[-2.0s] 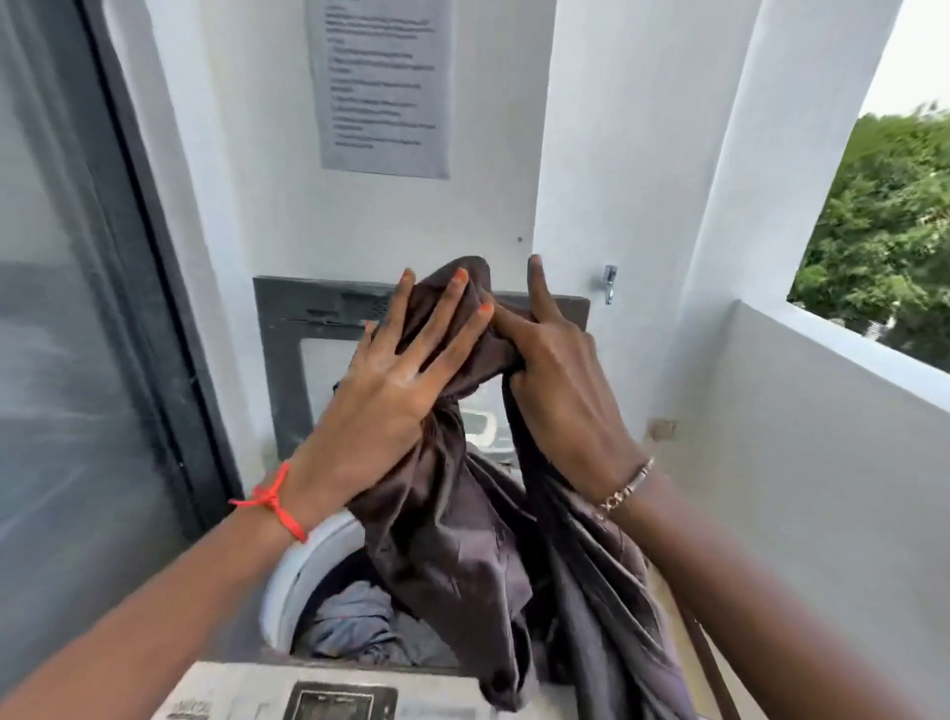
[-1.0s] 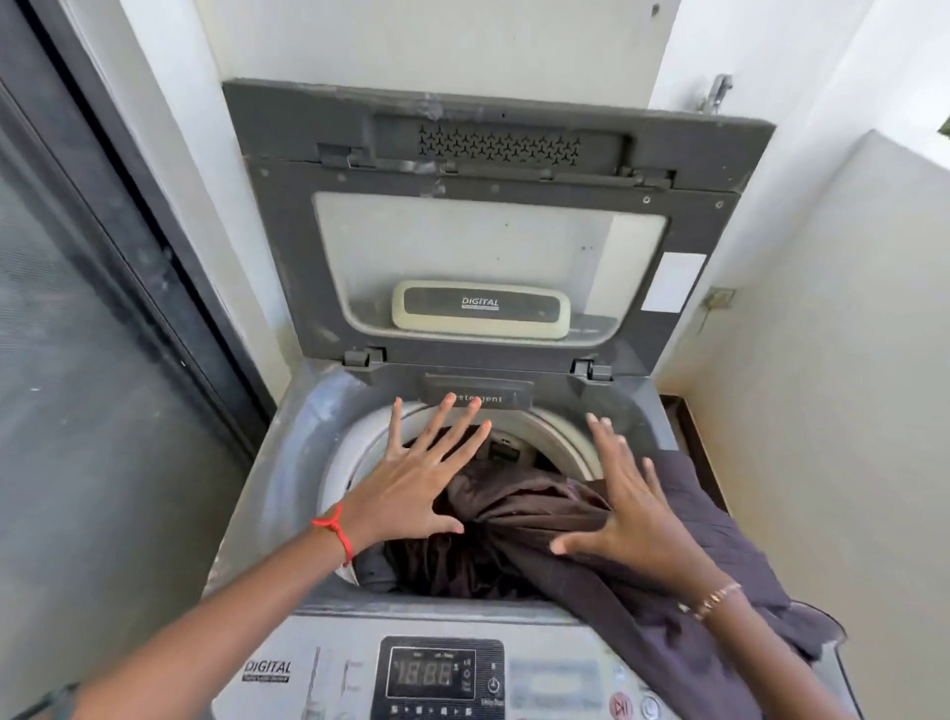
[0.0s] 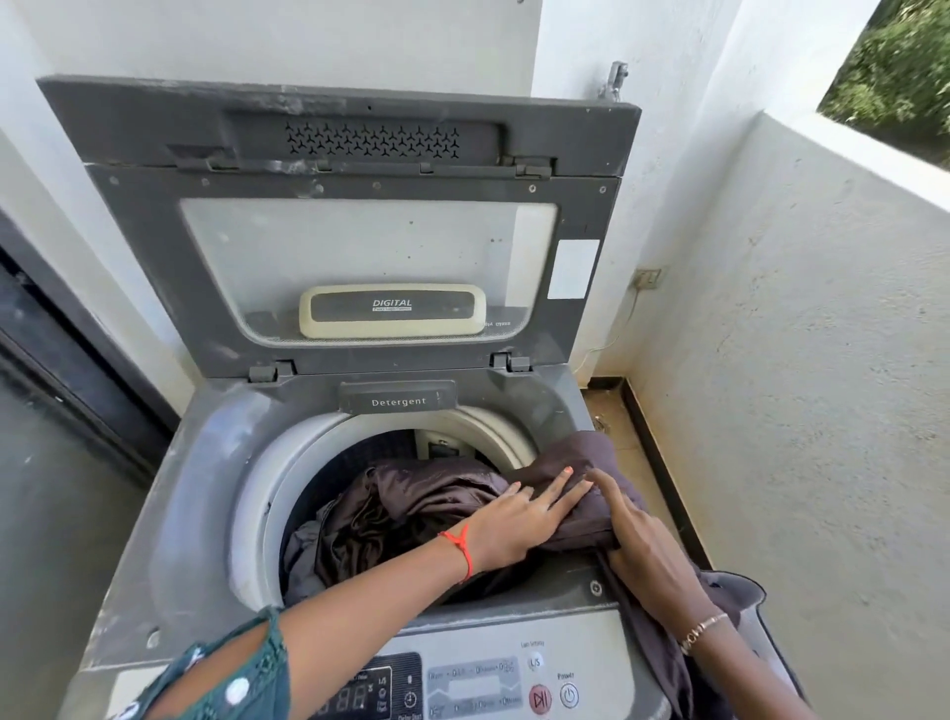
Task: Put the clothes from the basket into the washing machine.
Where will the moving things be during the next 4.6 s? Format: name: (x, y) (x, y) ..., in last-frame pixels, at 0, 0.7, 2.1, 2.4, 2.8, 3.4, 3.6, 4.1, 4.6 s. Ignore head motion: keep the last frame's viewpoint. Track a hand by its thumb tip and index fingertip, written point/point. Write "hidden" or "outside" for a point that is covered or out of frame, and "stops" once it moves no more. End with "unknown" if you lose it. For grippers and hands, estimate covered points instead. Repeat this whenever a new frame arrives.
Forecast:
dark brown curtain cloth: (520, 520) (421, 451) (474, 491) (456, 494) (405, 527) stops
left hand: (514, 519)/(583, 469) (290, 414)/(200, 290) (390, 525)/(390, 409) (388, 513)/(378, 398) (348, 539)/(318, 413) (338, 571)/(316, 450) (337, 571)/(313, 450) (337, 423)/(356, 437) (350, 405)/(378, 410)
right hand: (621, 536)/(585, 461) (315, 376)/(232, 271) (582, 453)/(582, 397) (519, 421)/(499, 358) (406, 526)/(368, 445) (432, 554)/(429, 475) (423, 557)/(424, 500) (427, 425)/(419, 429) (422, 414)/(422, 409)

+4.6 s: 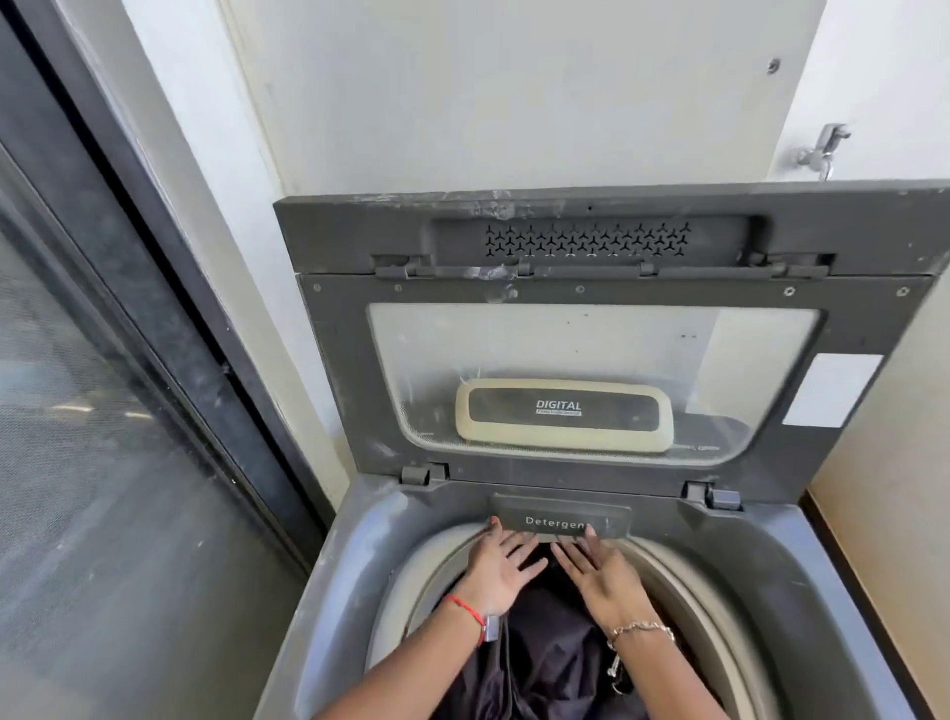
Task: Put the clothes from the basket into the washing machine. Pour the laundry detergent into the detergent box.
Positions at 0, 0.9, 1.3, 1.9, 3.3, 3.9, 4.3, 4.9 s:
grey detergent drawer: (561, 518) (559, 521) (559, 521) (560, 520) (557, 548) (555, 541) (539, 531) (539, 531)
left hand: (500, 520)/(530, 528) (501, 528)/(518, 532) (524, 495)/(529, 510) (524, 502)/(537, 526) (521, 550)/(534, 559) (523, 550)/(510, 555) (749, 535)/(701, 537) unknown
right hand: (582, 541)/(584, 536) (581, 529)/(587, 529) (580, 505)/(584, 520) (582, 509)/(599, 526) (591, 563)/(599, 569) (616, 609)/(612, 609) outside/(939, 664) unknown

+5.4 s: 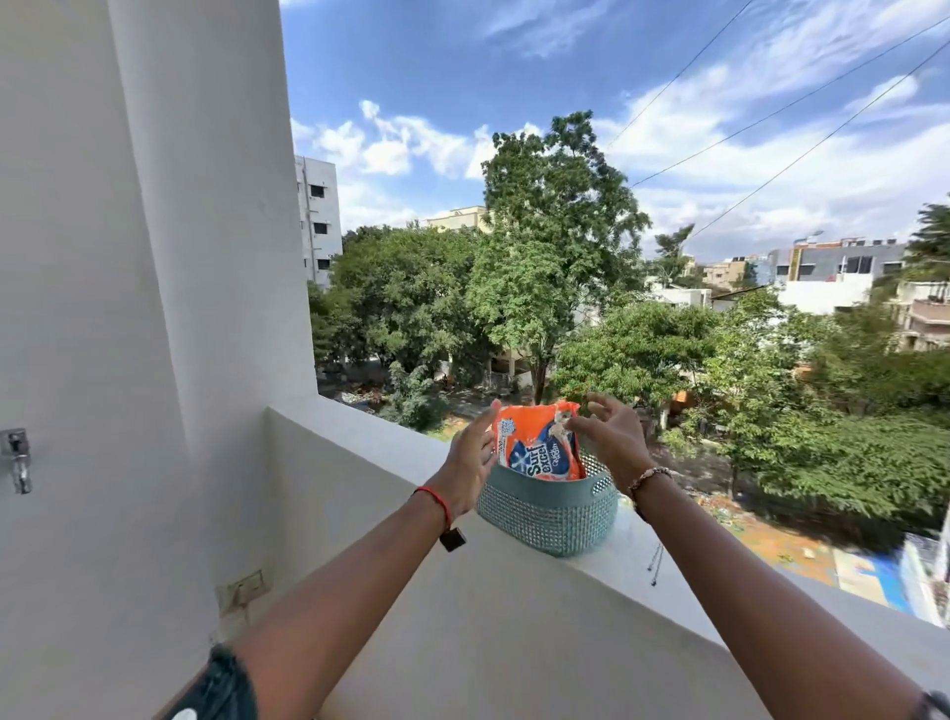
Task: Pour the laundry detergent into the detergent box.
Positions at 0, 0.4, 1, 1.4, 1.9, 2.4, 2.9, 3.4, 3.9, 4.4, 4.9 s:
orange detergent packet: (539, 444) (537, 445) (537, 425) (458, 388) outside hidden hidden hidden hidden hidden hidden
left hand: (503, 406)/(496, 414) (509, 389)/(496, 408) (494, 408)/(505, 406) (387, 357)/(397, 341) outside unknown
right hand: (566, 424)/(587, 398) (548, 432)/(562, 408) (559, 383)/(560, 374) (488, 318)/(497, 298) outside unknown

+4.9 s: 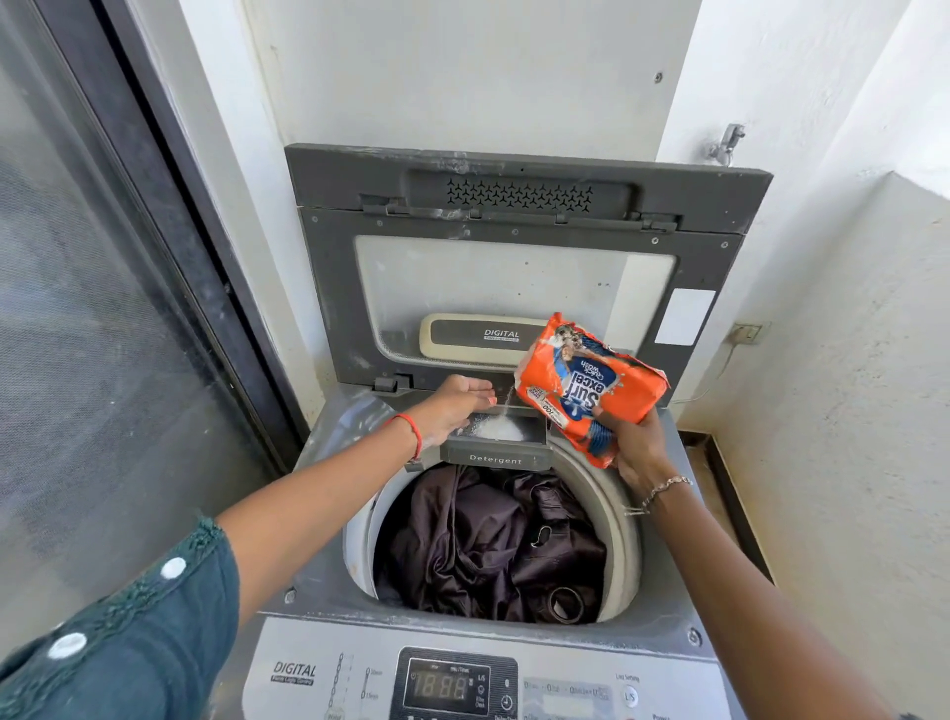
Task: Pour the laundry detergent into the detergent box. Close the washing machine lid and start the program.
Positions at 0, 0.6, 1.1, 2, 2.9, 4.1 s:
orange detergent packet: (585, 389) (651, 346) outside outside outside hidden
left hand: (493, 405)/(490, 390) (604, 400)/(608, 378) (851, 385)/(847, 360) outside outside (452, 450)/(447, 437)
right hand: (590, 410)/(609, 392) (630, 376)/(615, 359) (923, 416)/(924, 405) outside outside (547, 461)/(558, 448)

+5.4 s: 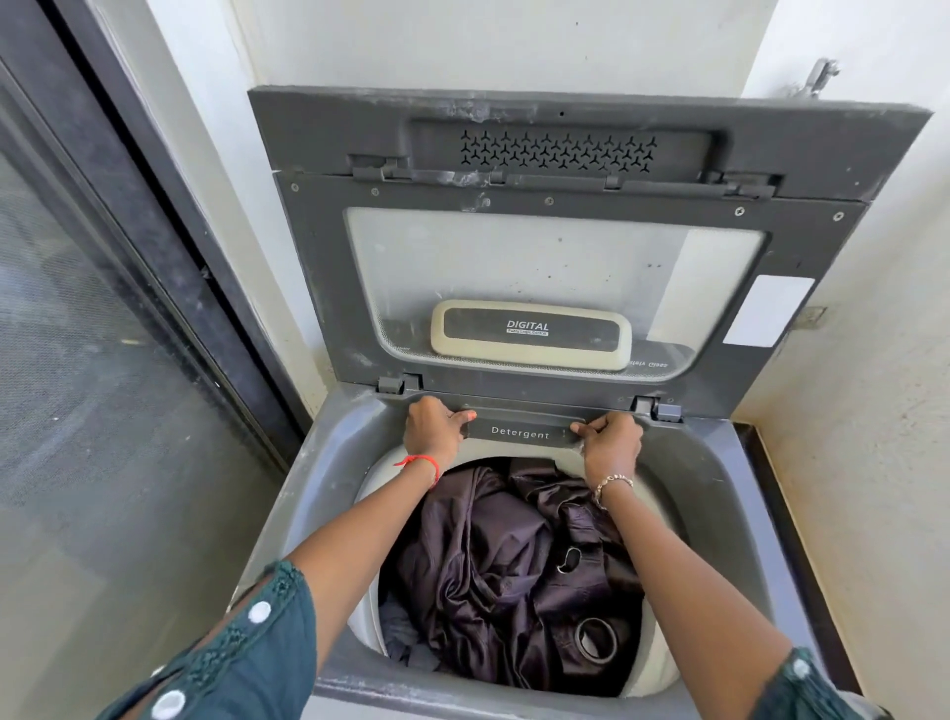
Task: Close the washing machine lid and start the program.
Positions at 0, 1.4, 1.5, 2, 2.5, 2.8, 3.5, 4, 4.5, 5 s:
washing machine lid: (552, 260) (544, 269) (544, 276) (552, 385) (521, 500) (520, 518) (521, 535) (523, 555) stops
left hand: (474, 413)/(466, 435) (569, 164)/(540, 73) (553, 162)/(542, 90) (501, 519)/(549, 407) outside/(517, 631) outside/(522, 646) (459, 690)/(489, 585) (446, 699)/(468, 594) (448, 696)/(473, 589) outside/(472, 592)
right hand: (581, 429)/(583, 439) (615, 133)/(645, 78) (628, 140)/(653, 112) (616, 528)/(608, 376) (539, 715)/(546, 574) (538, 682)/(542, 584) (556, 715)/(555, 601) outside/(709, 685) outside/(726, 696) outside/(721, 691)

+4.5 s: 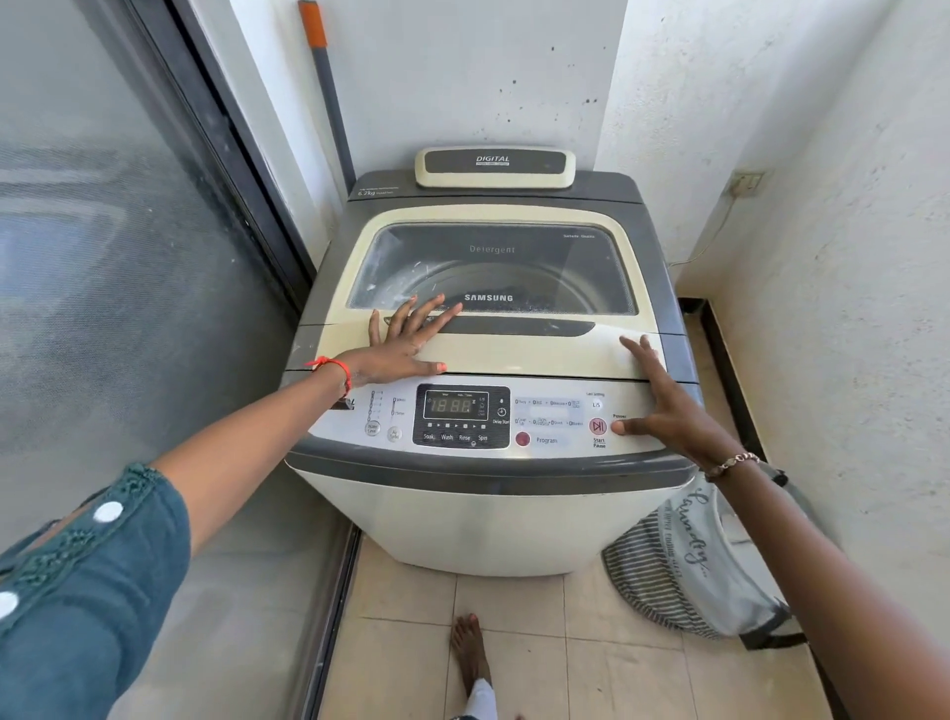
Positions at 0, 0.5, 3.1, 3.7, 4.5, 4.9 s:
left hand: (447, 369)/(459, 306) (452, 396)/(459, 305) unknown
right hand: (611, 430)/(618, 341) (572, 396)/(615, 338) unknown

